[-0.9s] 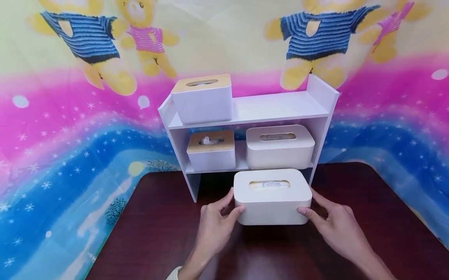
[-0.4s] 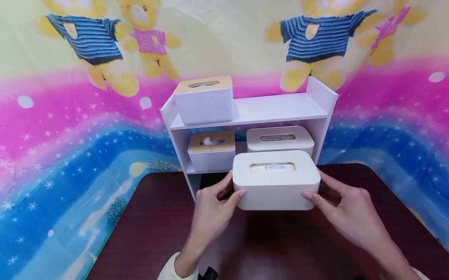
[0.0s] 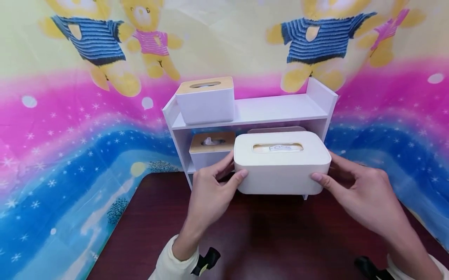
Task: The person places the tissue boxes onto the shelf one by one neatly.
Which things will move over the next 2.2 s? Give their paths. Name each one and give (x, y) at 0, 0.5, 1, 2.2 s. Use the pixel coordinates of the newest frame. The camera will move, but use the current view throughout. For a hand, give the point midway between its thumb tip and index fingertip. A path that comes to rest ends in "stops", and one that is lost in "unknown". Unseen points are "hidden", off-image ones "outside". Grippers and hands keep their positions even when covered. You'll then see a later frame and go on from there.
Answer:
cream rounded tissue box: (282, 163) (289, 137) (294, 113) hidden
left hand: (244, 160) (246, 131) (248, 107) unknown
right hand: (321, 163) (332, 134) (339, 106) unknown

